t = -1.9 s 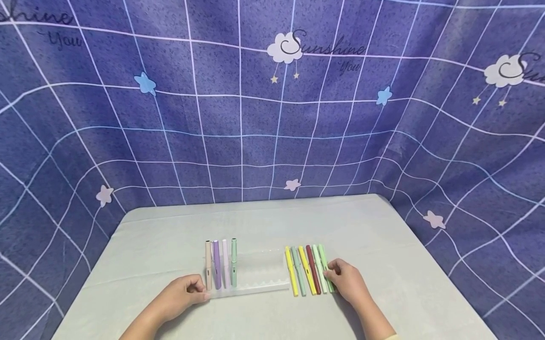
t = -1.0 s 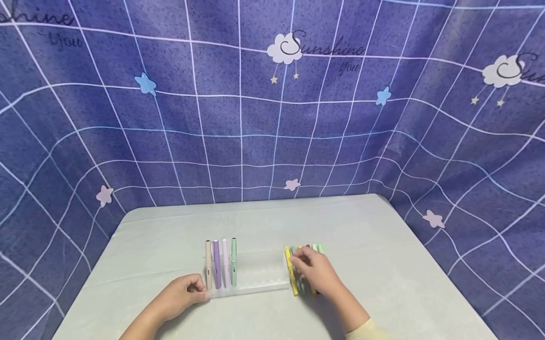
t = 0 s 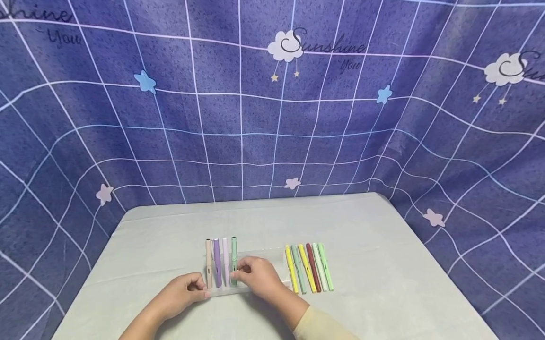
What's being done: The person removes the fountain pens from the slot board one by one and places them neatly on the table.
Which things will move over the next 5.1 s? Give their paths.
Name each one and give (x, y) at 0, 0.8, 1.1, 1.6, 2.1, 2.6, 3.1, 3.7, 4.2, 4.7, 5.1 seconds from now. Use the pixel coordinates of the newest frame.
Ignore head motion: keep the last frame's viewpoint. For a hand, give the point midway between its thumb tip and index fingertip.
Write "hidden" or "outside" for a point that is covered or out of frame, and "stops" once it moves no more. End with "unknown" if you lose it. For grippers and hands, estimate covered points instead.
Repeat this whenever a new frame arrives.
mint green fountain pen: (234, 261) (236, 255) (239, 255) (238, 258) (240, 259) (253, 259) (264, 257) (278, 258) (299, 253) (325, 250) (334, 253)
right hand: (228, 272) (230, 265) (231, 266) (230, 267) (233, 267) (245, 265) (257, 264) (272, 264) (292, 260) (318, 256) (328, 259)

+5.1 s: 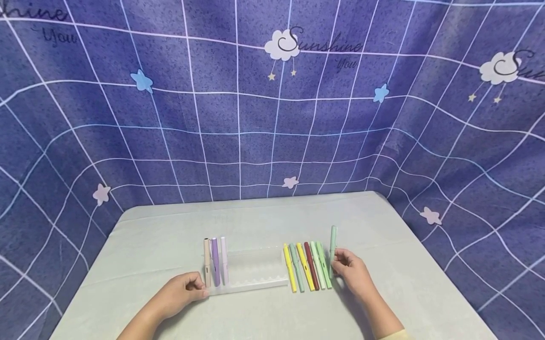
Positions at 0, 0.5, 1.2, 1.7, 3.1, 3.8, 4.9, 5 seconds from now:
mint green fountain pen: (332, 251) (332, 258) (329, 263) stops
pale lilac fountain pen: (224, 261) (224, 261) (224, 261) (224, 261) (224, 261) (226, 257) (243, 262) (246, 262)
right hand: (326, 257) (325, 263) (327, 267) (318, 254) (220, 269) (218, 265) (235, 270) (237, 270)

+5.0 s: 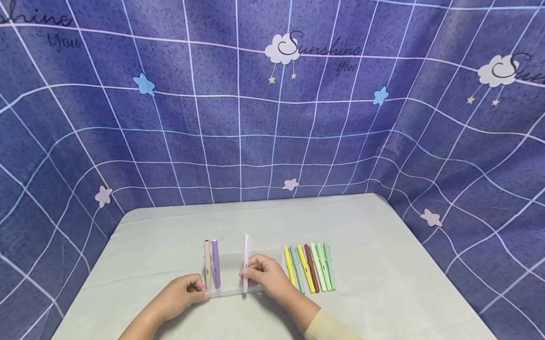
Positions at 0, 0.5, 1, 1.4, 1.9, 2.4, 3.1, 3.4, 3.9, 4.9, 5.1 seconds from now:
pale lilac fountain pen: (246, 263) (257, 262) (267, 260) (277, 259) (293, 255) (307, 253) (327, 252) (334, 253) (340, 261) (337, 266) (337, 266)
right hand: (237, 271) (248, 269) (259, 268) (270, 264) (285, 260) (299, 258) (320, 255) (326, 256) (332, 263) (332, 264) (328, 256)

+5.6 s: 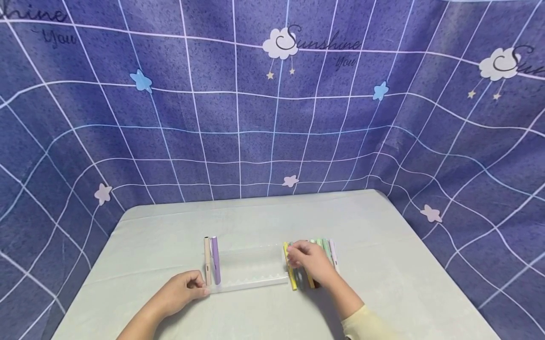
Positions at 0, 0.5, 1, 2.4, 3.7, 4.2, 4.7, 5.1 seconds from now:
purple fountain pen: (216, 260) (216, 260) (216, 260) (223, 260) (222, 259) (224, 260) (233, 258) (242, 258)
right hand: (283, 251) (242, 261) (219, 266) (213, 268) (213, 270) (217, 270) (226, 267) (234, 267)

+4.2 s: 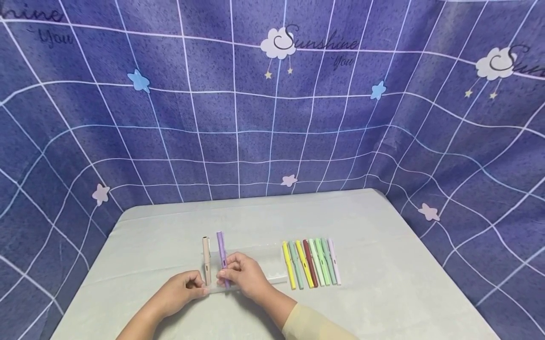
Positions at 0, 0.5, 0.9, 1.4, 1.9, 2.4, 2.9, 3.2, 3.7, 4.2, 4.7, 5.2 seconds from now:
purple fountain pen: (223, 260) (232, 258) (241, 258) (250, 256) (259, 254) (269, 253) (286, 251) (297, 249) (312, 247) (327, 247) (340, 251) (341, 259)
right hand: (216, 270) (225, 267) (233, 267) (243, 265) (251, 264) (262, 262) (278, 258) (288, 255) (303, 253) (319, 253) (332, 255) (335, 265)

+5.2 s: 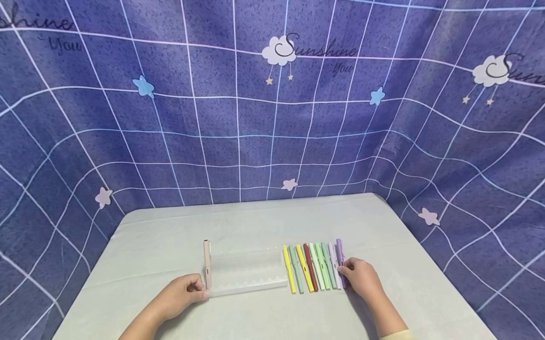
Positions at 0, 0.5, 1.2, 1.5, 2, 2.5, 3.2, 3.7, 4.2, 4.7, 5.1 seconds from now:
right hand: (336, 269) (336, 269) (322, 247) (297, 243) (250, 258) (222, 266) (204, 275) (201, 277) (200, 275) (202, 271) (210, 273)

